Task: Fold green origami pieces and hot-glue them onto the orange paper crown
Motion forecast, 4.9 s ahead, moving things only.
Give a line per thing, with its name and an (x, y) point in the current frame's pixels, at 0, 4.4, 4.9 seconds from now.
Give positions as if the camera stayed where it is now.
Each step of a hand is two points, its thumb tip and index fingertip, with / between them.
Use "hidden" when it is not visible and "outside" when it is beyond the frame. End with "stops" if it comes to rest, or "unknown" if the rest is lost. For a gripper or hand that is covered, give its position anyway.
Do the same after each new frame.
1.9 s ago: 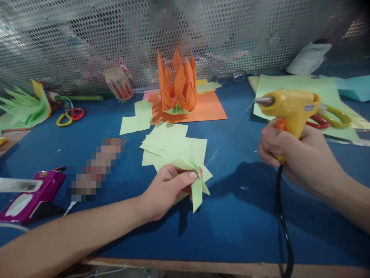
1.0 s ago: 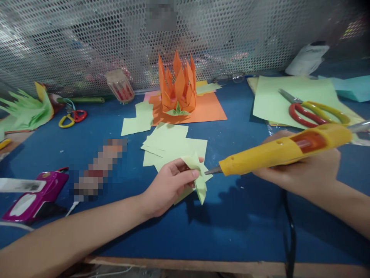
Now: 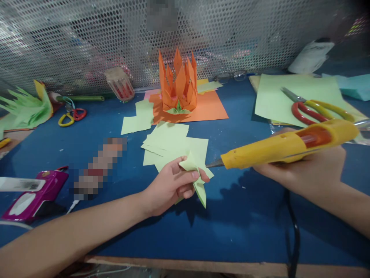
folded green origami piece: (198, 176) (208, 176) (204, 170)
left hand: (208, 172)/(199, 173) (206, 172)/(213, 168) (206, 167)/(210, 166)

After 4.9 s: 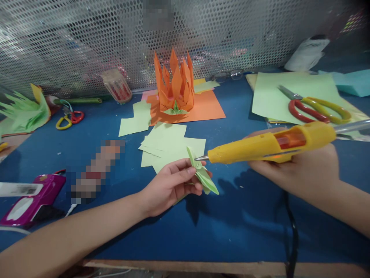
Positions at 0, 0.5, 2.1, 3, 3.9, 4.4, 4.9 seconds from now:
yellow hot glue gun: hidden (268, 149) (261, 151) (263, 128) (261, 140) stops
folded green origami piece: (200, 171) (199, 167) (190, 160) (190, 162) (212, 191) stops
left hand: (201, 168)/(206, 167) (200, 164)/(205, 165) (190, 161)/(196, 155) (193, 157)/(196, 159) (212, 186)/(200, 176) (213, 182)/(206, 172) (208, 179)/(202, 179)

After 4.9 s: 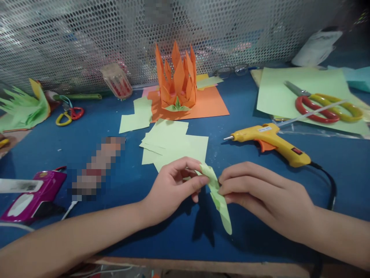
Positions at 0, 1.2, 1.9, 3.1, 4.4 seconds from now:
folded green origami piece: (216, 191) (215, 186) (214, 190) (219, 197) (212, 199)
left hand: (213, 178)/(206, 178) (211, 186)/(217, 184) (211, 188)/(217, 184) (221, 198)/(219, 196) (216, 191)/(214, 196)
right hand: (227, 190)/(222, 196) (222, 185)/(221, 186) (227, 184)/(221, 183) (226, 187)/(224, 189) (219, 197)/(219, 182)

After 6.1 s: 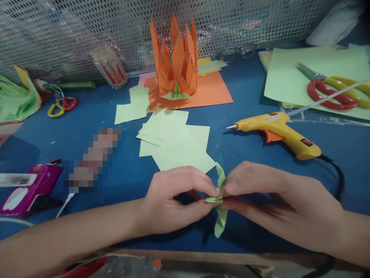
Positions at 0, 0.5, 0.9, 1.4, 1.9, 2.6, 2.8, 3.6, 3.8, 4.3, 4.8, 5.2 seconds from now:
folded green origami piece: (219, 200) (220, 199) (223, 179) (219, 181) (218, 186) (228, 171) (220, 172) (207, 176) (204, 177) (205, 170) (206, 173) (212, 177)
left hand: (218, 200)/(220, 202) (220, 199)/(217, 208) (208, 184)/(213, 186) (212, 184)/(214, 183) (212, 184)/(215, 189) (214, 183)/(213, 163) (212, 178)/(209, 169) (217, 186)/(210, 168) (217, 185)/(211, 178) (223, 182)/(210, 176) (220, 186)/(213, 178) (223, 192)/(211, 178)
right hand: (226, 200)/(223, 195) (227, 198)/(221, 197) (239, 174)/(238, 161) (229, 179)/(226, 166) (232, 180)/(222, 184) (219, 169)/(227, 178) (217, 172)/(220, 174) (218, 173)/(215, 172) (216, 178)/(217, 179) (213, 179)/(214, 172) (212, 180)/(221, 185) (216, 183)/(222, 183)

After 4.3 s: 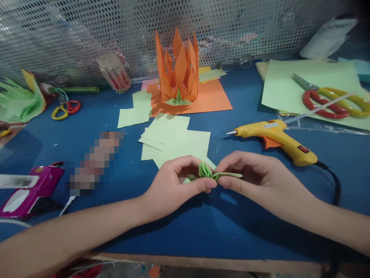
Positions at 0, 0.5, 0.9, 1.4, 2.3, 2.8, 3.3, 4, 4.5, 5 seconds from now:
folded green origami piece: (208, 175) (208, 177) (214, 181) (214, 177) (204, 170) (207, 176) (208, 170) (208, 177) stops
left hand: (225, 185)/(212, 180) (221, 190)/(214, 182) (224, 196)/(212, 182) (224, 192)/(212, 178) (220, 183)/(210, 167) (222, 190)/(212, 174) (219, 181)/(206, 167) (224, 192)/(210, 172) (226, 203)/(214, 179) (236, 205)/(216, 180)
right hand: (215, 183)/(216, 176) (214, 184)/(222, 189) (218, 187)/(224, 187) (222, 176)/(219, 164) (221, 174)/(217, 173) (222, 177)/(220, 173) (218, 177)/(214, 160) (218, 186)/(208, 159) (221, 189)/(212, 171) (223, 193)/(219, 175)

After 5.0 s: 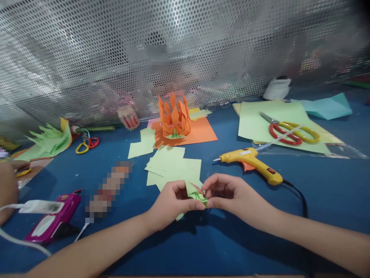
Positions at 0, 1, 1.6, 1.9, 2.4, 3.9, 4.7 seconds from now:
folded green origami piece: (197, 195) (205, 190) (203, 193) (203, 192) (202, 194) (202, 198) (206, 193)
orange paper crown: (175, 120) (175, 120) (174, 120) (180, 126) (176, 139) (177, 150) (175, 151)
left hand: (211, 212)/(202, 197) (198, 158)/(197, 132) (167, 131)/(169, 131) (162, 131)/(164, 135) (154, 151)/(152, 143) (155, 167)/(151, 168) (202, 199)/(197, 196)
right hand: (204, 205)/(203, 193) (208, 197)/(207, 190) (207, 200)/(207, 192) (206, 200)/(206, 193) (204, 202)/(204, 194) (208, 200)/(204, 196) (219, 194)/(205, 199)

